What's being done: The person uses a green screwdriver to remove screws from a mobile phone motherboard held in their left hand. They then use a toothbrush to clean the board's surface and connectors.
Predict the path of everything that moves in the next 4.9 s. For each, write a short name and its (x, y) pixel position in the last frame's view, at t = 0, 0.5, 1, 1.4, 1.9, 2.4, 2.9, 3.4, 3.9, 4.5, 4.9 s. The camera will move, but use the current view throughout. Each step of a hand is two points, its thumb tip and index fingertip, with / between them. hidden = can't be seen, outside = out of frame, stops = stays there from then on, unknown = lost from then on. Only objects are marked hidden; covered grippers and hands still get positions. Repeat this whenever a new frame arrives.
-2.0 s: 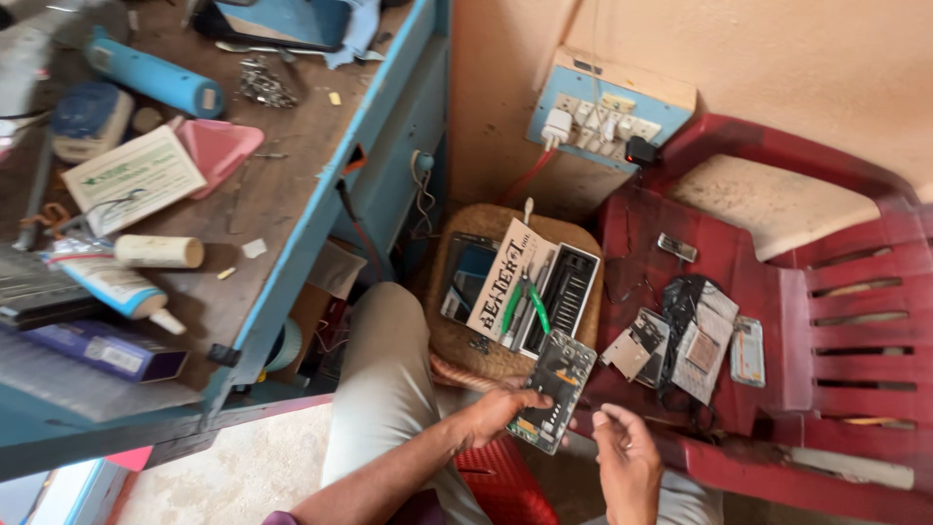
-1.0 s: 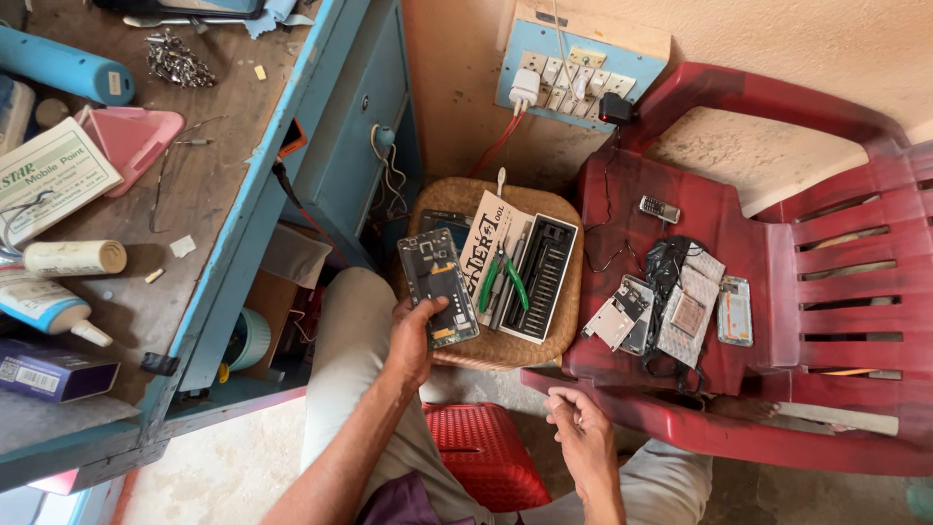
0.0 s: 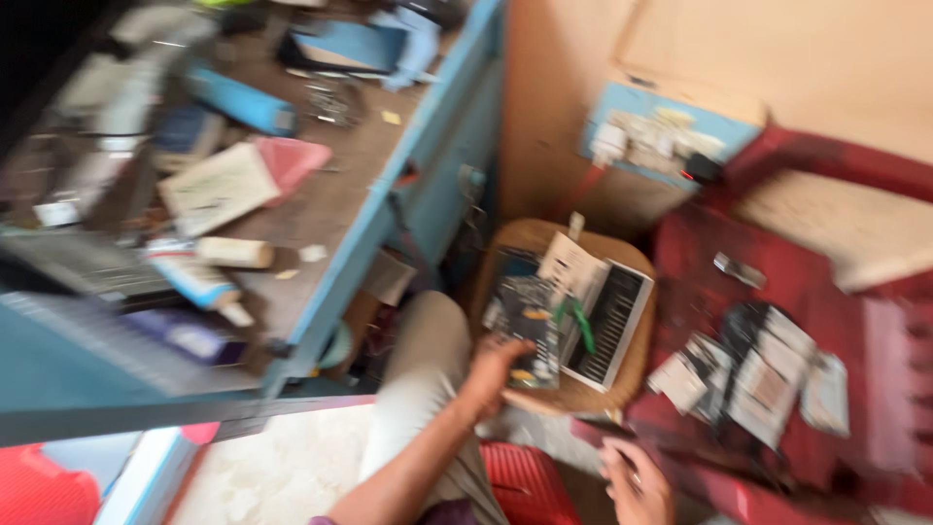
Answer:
opened mobile phone with exposed board: (528, 332) (555, 344) (549, 330) (545, 320) (511, 329) (514, 330) stops
left hand: (527, 344)/(533, 340) (554, 355)/(562, 348) (560, 341)/(566, 343) (519, 347)/(527, 343) (511, 340)/(519, 334) (514, 341)/(519, 335) (514, 342)/(521, 336) stops
right hand: (610, 453)/(608, 443) (607, 369)/(608, 357) (324, 176)/(323, 156) (404, 308)/(405, 290) (569, 387)/(580, 385) (551, 378)/(558, 388) (547, 377)/(558, 374) (554, 372)/(575, 370) (557, 353)/(569, 336) (535, 391)/(560, 372) (546, 378)/(554, 364)

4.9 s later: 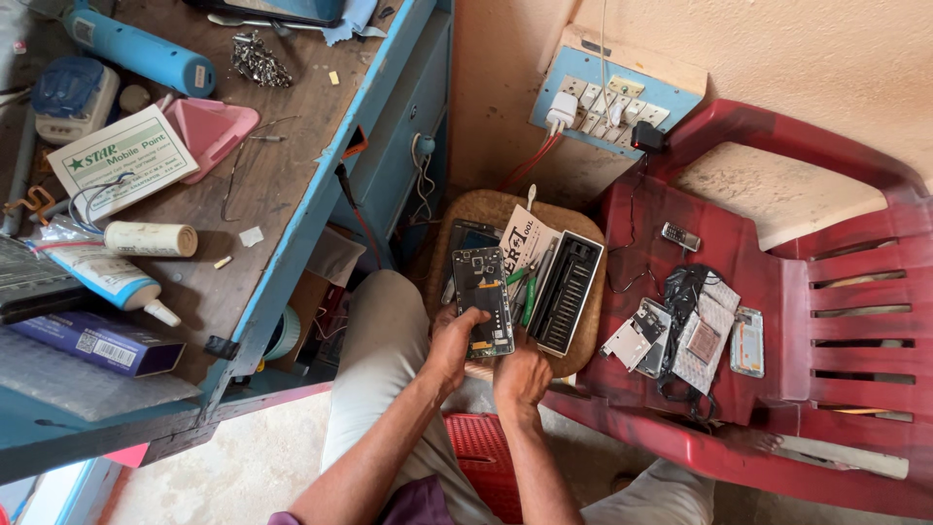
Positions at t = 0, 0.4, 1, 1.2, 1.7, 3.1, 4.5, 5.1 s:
opened mobile phone with exposed board: (483, 302) (483, 302) (496, 307) (501, 308) (504, 310) (510, 322) (495, 301) (488, 299)
gray metal precision screwdriver: (541, 281) (541, 281) (541, 259) (538, 260) (542, 260) (565, 346) (515, 380) hidden
left hand: (482, 315)/(490, 310) (482, 316)/(489, 310) (494, 320)/(502, 312) (500, 319)/(508, 314) (503, 320)/(512, 316) (507, 322)/(522, 322) (494, 302)/(503, 303) (488, 300)/(497, 296)
right hand: (510, 346)/(517, 331) (508, 337)/(508, 336) (557, 243)/(560, 240) (552, 239)/(560, 243) (560, 235)/(572, 238) (586, 347)/(581, 347) (500, 375)/(491, 383) (595, 333)/(590, 324)

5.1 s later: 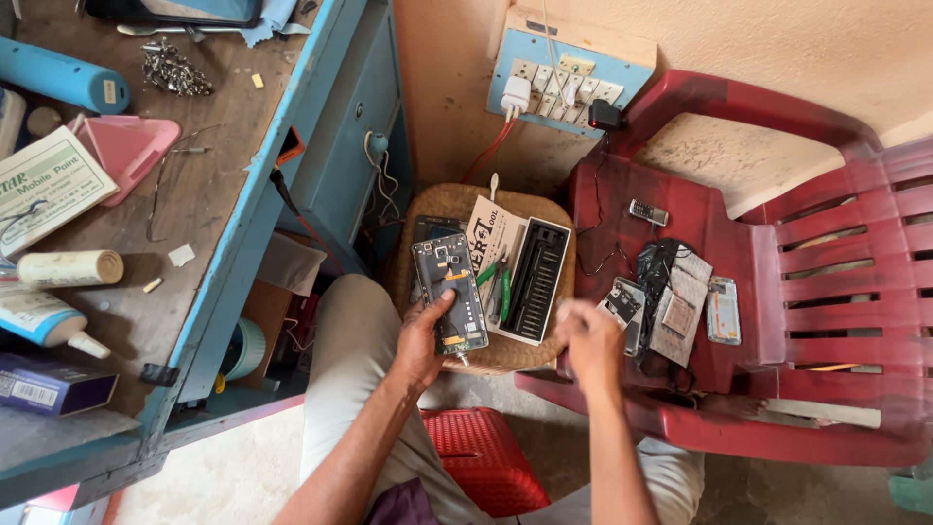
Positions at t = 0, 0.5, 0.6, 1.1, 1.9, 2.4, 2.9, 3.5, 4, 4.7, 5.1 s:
opened mobile phone with exposed board: (450, 293) (456, 295) (458, 294) (458, 293) (485, 324) (483, 281) (467, 297) (449, 291) (462, 296) (449, 291) (435, 288)
gray metal precision screwdriver: hidden hidden hidden hidden hidden hidden hidden (486, 362) (486, 370) (509, 305) (577, 310)
left hand: (449, 294)/(460, 290) (455, 294)/(468, 292) (457, 295)/(469, 293) (458, 295)/(470, 291) (479, 301)/(493, 293) (469, 294)/(488, 288) (461, 294)/(479, 295) (443, 288)/(471, 287) (461, 296)/(473, 293) (444, 290)/(459, 291) (431, 287)/(440, 284)
right hand: (566, 318)/(560, 310) (563, 268)/(556, 258) (564, 270)/(554, 258) (565, 279)/(547, 262) (310, 186)/(308, 170) (215, 152)/(232, 147) (551, 323)/(546, 310) (494, 372)/(494, 364) (486, 369)/(485, 361) (523, 362)/(509, 358) (573, 352)/(563, 353)

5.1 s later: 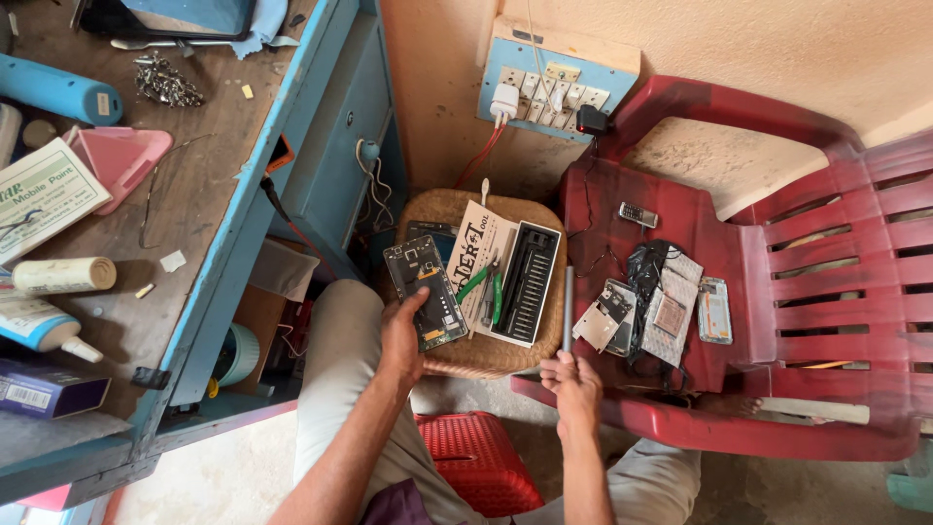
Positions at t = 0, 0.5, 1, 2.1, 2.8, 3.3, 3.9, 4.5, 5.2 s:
opened mobile phone with exposed board: (426, 292) (429, 293) (424, 293) (424, 291) (423, 290) (414, 286) (419, 292) (421, 281) (413, 271)
green-handled cutting pliers: (487, 284) (487, 284) (487, 284) (468, 318) (463, 309) (459, 302) stops
gray metal precision screwdriver: (567, 311) (542, 310) (492, 288) hidden (502, 289) (537, 299) stops
left hand: (422, 291)/(431, 289) (425, 292)/(436, 289) (421, 292)/(433, 289) (420, 291)/(438, 289) (417, 289)/(432, 287) (410, 285)/(419, 280) (415, 291)/(427, 287) (414, 277)/(439, 272) (410, 270)/(426, 265)
right hand: (566, 353)/(556, 355) (526, 348)/(546, 351) (487, 312)/(510, 318) (484, 281)/(490, 292) (539, 267)/(523, 274) (473, 335)/(480, 331) (514, 331)/(510, 335) (529, 338)/(523, 339) (473, 302)/(488, 276)

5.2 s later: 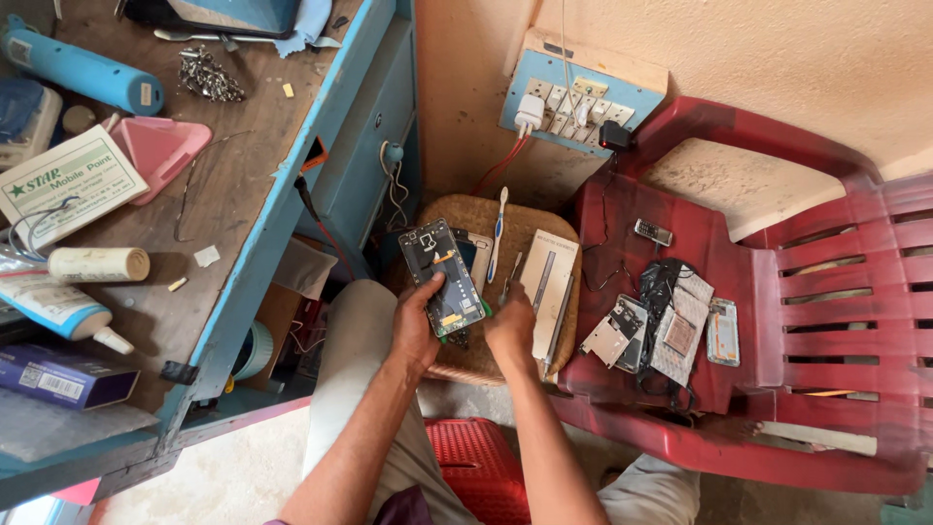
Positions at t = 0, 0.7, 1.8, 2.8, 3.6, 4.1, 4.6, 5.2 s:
opened mobile phone with exposed board: (442, 277) (491, 309) (455, 280) (454, 284) (459, 285) (478, 288) (497, 292) (498, 303)
white screwdriver kit box: (547, 293) (547, 293) (547, 293) (549, 293) (546, 271) (577, 289) (367, 319) (309, 293)
green-handled cutting pliers: (491, 305) hidden (506, 281) (511, 290) stops
left hand: (439, 275)/(455, 271) (496, 309)/(501, 308) (452, 279)/(462, 275) (453, 281)/(462, 279) (458, 286)/(464, 283) (476, 287)/(485, 286) (468, 317)/(481, 298) (494, 299)/(504, 302)
right hand: (494, 310)/(511, 284) (501, 344)/(498, 342) (505, 296)/(506, 288) (505, 342)/(574, 320) (507, 315)/(549, 295) (619, 339)/(609, 327) (431, 314)/(422, 302) (317, 274)/(311, 260)

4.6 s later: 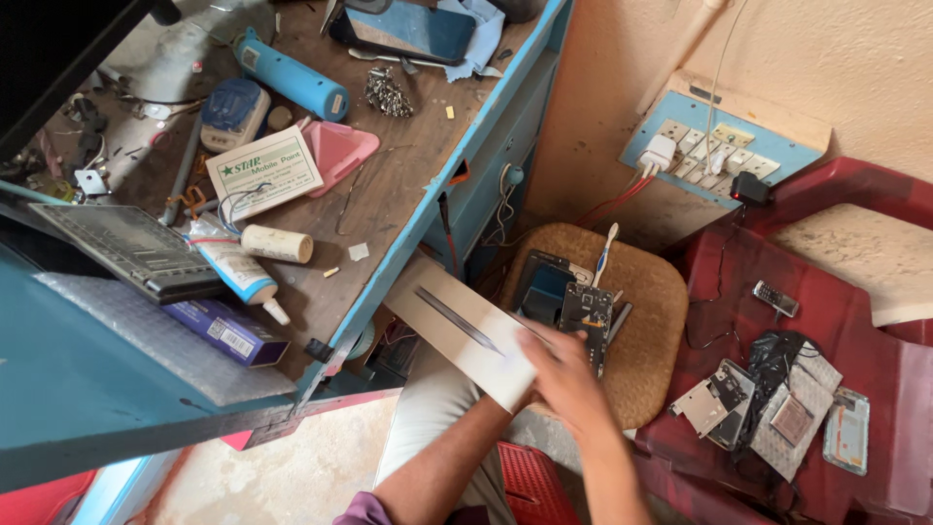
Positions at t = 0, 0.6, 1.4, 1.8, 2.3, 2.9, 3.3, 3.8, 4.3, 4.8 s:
opened mobile phone with exposed board: (585, 327) (583, 337) (569, 328) (551, 303) (565, 306) (579, 328) (581, 328) (584, 329) (594, 337) (602, 342)
white screwdriver kit box: (462, 330) (406, 293) (404, 273) stops
gray metal precision screwdriver: (620, 321) (620, 321) (620, 321) (620, 321) (620, 339) (625, 336) (629, 337) (647, 340) stops
left hand: (552, 346)/(566, 329) (580, 333)/(588, 337) (566, 333)/(566, 329) (557, 310)/(561, 304) (568, 314)/(572, 294) (576, 336)/(584, 317) (580, 337)/(589, 317) (582, 337)/(592, 320) (589, 339)/(609, 323) (598, 334)/(635, 347)
right hand: (524, 337)/(513, 324) (417, 277)/(412, 263) (569, 370)/(562, 350) (626, 440)/(624, 428) (582, 369)/(604, 362) (600, 363)/(617, 368) (602, 364)/(619, 368) (579, 397)/(602, 368) (580, 398)/(593, 375) (569, 397)/(581, 374)

